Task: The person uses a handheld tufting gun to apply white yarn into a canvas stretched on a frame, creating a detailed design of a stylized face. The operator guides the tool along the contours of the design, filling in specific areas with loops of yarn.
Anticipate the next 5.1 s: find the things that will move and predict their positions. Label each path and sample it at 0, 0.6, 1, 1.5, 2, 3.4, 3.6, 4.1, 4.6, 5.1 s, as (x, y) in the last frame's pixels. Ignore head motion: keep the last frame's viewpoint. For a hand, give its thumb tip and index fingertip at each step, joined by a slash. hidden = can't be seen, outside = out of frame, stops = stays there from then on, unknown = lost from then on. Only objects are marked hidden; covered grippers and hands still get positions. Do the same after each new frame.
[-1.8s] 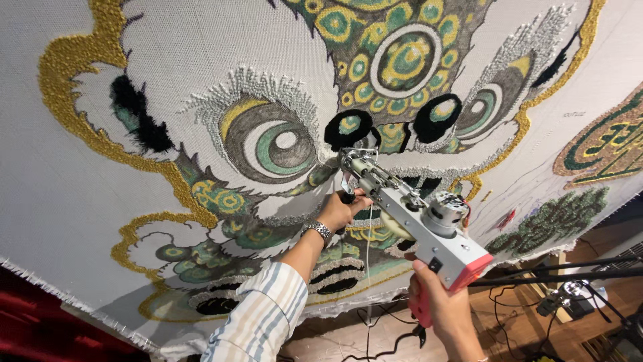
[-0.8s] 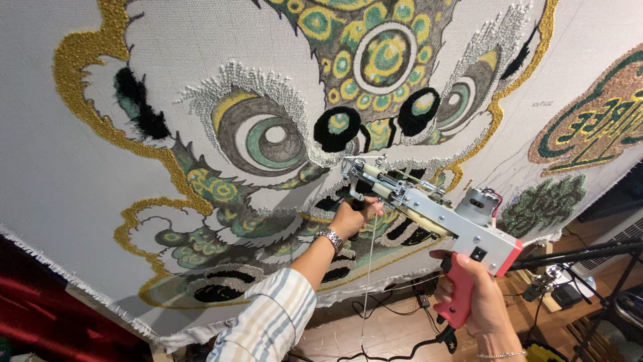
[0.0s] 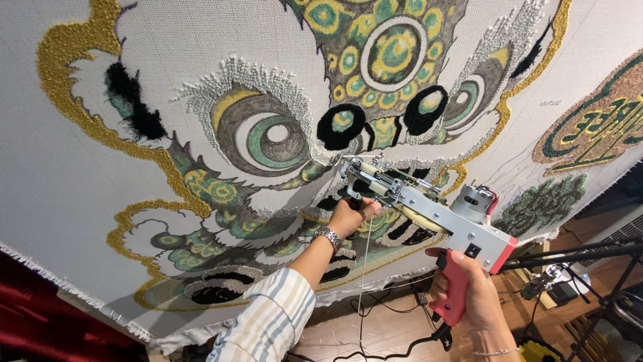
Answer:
grey and pink tufting gun: (440, 217) (420, 214) (409, 208) (409, 209) (412, 209) (448, 221) (445, 220) (434, 212) (394, 211) (401, 212)
left hand: (378, 205)/(376, 206) (365, 199)/(363, 200) (354, 187)/(352, 192) (348, 185)/(339, 198) (350, 182)/(339, 196) (382, 210)/(384, 214) (380, 210)/(381, 213) (376, 202)/(375, 204) (351, 187)/(342, 198) (347, 185)/(341, 192)
right hand: (456, 255)/(429, 253) (420, 246)/(417, 248) (404, 239)/(401, 244) (406, 238)/(402, 248) (410, 239)/(402, 245) (469, 262)/(441, 258) (467, 259)/(439, 255) (452, 250)/(428, 249) (396, 251)/(410, 232) (399, 243)/(402, 254)

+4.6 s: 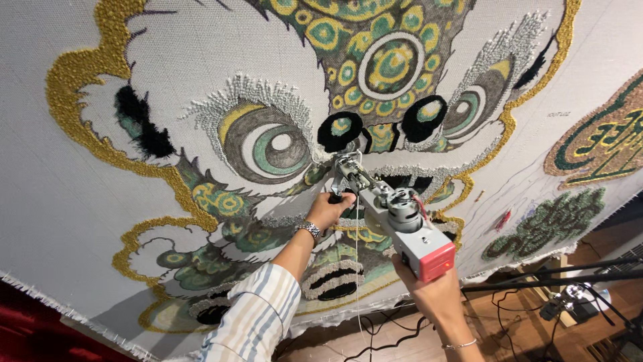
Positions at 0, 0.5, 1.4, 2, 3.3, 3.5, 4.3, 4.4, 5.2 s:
grey and pink tufting gun: (397, 221) (405, 222) (410, 222) (446, 224) (478, 232) (479, 231) (476, 231) (475, 231) (464, 236)
left hand: (355, 197)/(346, 208) (351, 195)/(345, 202) (356, 193)/(346, 199) (386, 212)/(385, 207) (349, 176)/(338, 172) (343, 171)/(339, 170) (337, 173)/(334, 173) stops
right hand: (399, 262)/(413, 242) (402, 253)/(405, 265) (409, 254)/(407, 262) (469, 264)/(447, 259) (513, 288)/(473, 272) (514, 287)/(474, 271) (507, 285)/(470, 272) (506, 284)/(469, 272) (496, 288)/(463, 278)

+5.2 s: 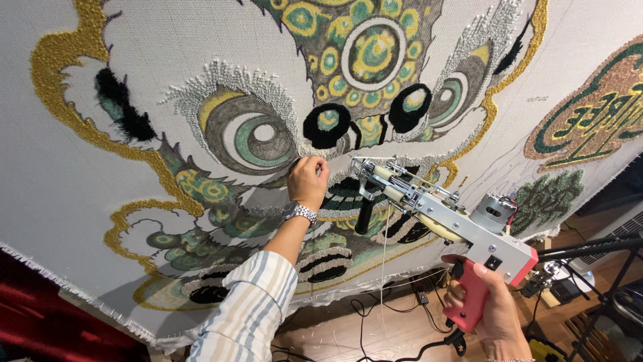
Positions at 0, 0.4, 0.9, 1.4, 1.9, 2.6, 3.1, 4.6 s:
grey and pink tufting gun: (449, 218) (446, 219) (438, 221) (436, 226) (436, 224) (432, 221) (428, 222) (423, 215)
left hand: (325, 164)/(322, 165) (336, 187)/(332, 190) (304, 170)/(295, 154) (306, 159)/(290, 145) (315, 163)/(294, 144) (350, 232)/(343, 198) (364, 220)/(361, 223) (360, 215)/(358, 222)
right hand: (479, 267)/(448, 260) (474, 266)/(444, 259) (465, 265)/(435, 261) (463, 269)/(433, 265) (464, 270)/(433, 265) (465, 268)/(432, 265) (463, 265)/(428, 266) (448, 255)/(420, 258)

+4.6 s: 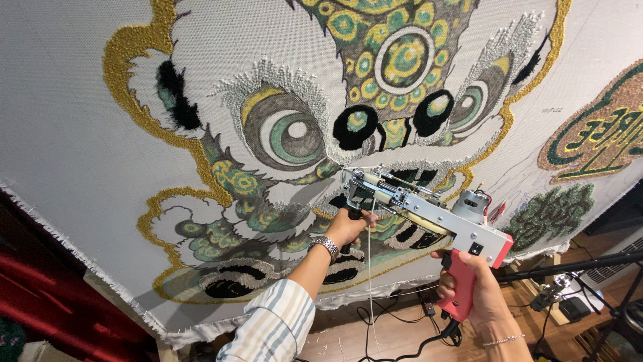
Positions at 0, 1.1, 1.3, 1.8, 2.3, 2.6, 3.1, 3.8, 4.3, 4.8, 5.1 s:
grey and pink tufting gun: (438, 216) (436, 211) (435, 211) (435, 209) (438, 210) (439, 212) (439, 209) (429, 205) (403, 205) (395, 194) (396, 194)
left hand: (375, 215)/(372, 222) (373, 213)/(369, 218) (373, 212)/(370, 217) (371, 217)/(369, 222) (372, 220)/(366, 226) (372, 221)/(364, 228) (372, 222)/(365, 226) (369, 214)/(366, 219) (343, 197)/(333, 198) (328, 185)/(319, 177) (328, 183)/(317, 179)
right hand: (464, 254)/(435, 257) (459, 247)/(430, 251) (458, 246)/(430, 249) (457, 244)/(430, 248) (460, 247)/(434, 250) (463, 249)/(436, 253) (463, 246)/(438, 250) (448, 240)/(433, 241) (424, 246)/(428, 217) (420, 230)/(429, 209) (415, 232)/(427, 205)

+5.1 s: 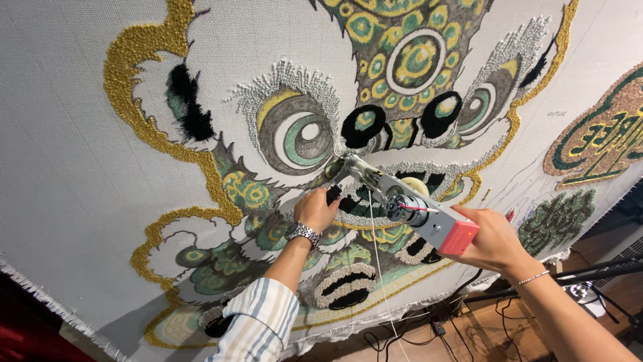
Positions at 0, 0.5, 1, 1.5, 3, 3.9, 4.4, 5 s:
left hand: (338, 201)/(326, 198) (335, 199)/(324, 198) (334, 200)/(322, 196) (333, 203)/(320, 197) (328, 202)/(316, 190) stops
right hand: (436, 246)/(445, 218) (435, 249)/(443, 230) (433, 251)/(442, 234) (432, 252)/(438, 230) (426, 255)/(433, 231) (418, 251)/(426, 239) (415, 249)/(417, 231) (414, 252)/(419, 233)

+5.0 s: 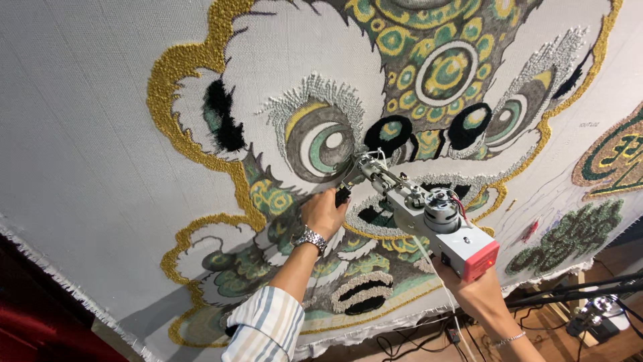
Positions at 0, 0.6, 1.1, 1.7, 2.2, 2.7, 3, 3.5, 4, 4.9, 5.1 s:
grey and pink tufting gun: (429, 219) (432, 219) (454, 220) (497, 228) (513, 233) (521, 243) (525, 245) (522, 248) (520, 249) (522, 250) (516, 248)
left hand: (349, 200)/(335, 196) (350, 201)/(337, 199) (391, 214)/(379, 213) (422, 219)/(421, 220) (355, 184)/(347, 172) (345, 170)/(334, 163) (358, 184)/(342, 159) (360, 182)/(339, 158) (359, 189)/(343, 162) (387, 215)/(365, 188) (435, 247)/(414, 216)
right hand: (437, 262)/(442, 243) (437, 258)/(437, 257) (478, 263)/(461, 256) (537, 277)/(504, 264) (559, 289)/(512, 273) (567, 302)/(520, 283) (572, 302)/(523, 284) (568, 305)/(522, 288) (568, 305)/(524, 289) (569, 306)/(517, 293) (571, 305)/(517, 292)

